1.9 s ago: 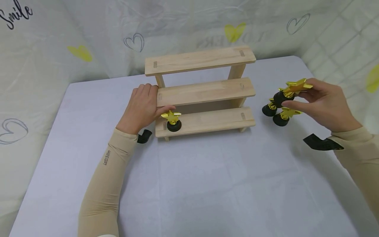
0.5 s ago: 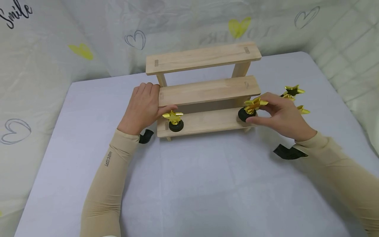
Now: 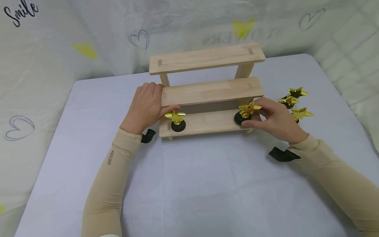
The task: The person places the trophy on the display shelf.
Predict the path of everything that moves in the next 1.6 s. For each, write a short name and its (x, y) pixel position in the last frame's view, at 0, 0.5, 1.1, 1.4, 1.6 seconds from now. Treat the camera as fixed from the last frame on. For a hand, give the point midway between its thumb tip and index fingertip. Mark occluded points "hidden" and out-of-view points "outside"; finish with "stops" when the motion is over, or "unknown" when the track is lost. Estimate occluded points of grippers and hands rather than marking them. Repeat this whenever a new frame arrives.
right hand: (252, 120) (249, 120) (248, 120) (253, 118) (261, 116)

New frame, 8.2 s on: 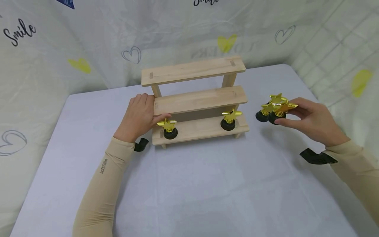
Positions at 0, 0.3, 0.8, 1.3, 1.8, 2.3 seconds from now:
gold star trophy with black base: (281, 113) (276, 108) (271, 107) (262, 106) (252, 99) (239, 95)
right hand: (285, 117) (282, 114) (276, 112) (268, 112) (259, 106) (245, 101)

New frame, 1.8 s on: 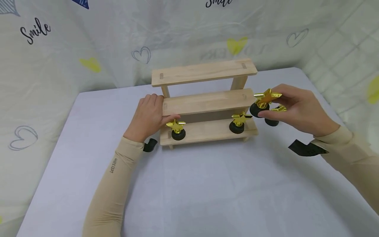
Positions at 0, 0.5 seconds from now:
gold star trophy with black base: (264, 103) (251, 98)
right hand: (270, 110) (257, 105)

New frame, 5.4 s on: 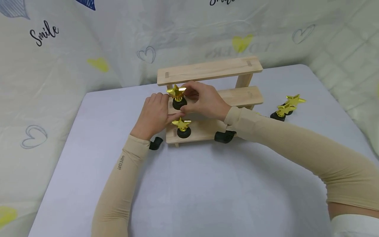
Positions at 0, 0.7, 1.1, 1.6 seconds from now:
right hand: (185, 101) (205, 101) (226, 93) (265, 73)

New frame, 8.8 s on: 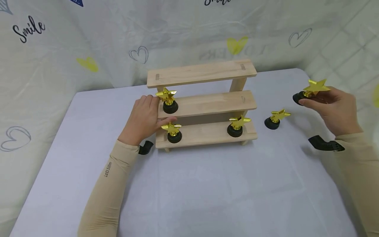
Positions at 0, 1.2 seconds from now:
gold star trophy with black base: (310, 92) (305, 79)
right hand: (310, 97) (306, 85)

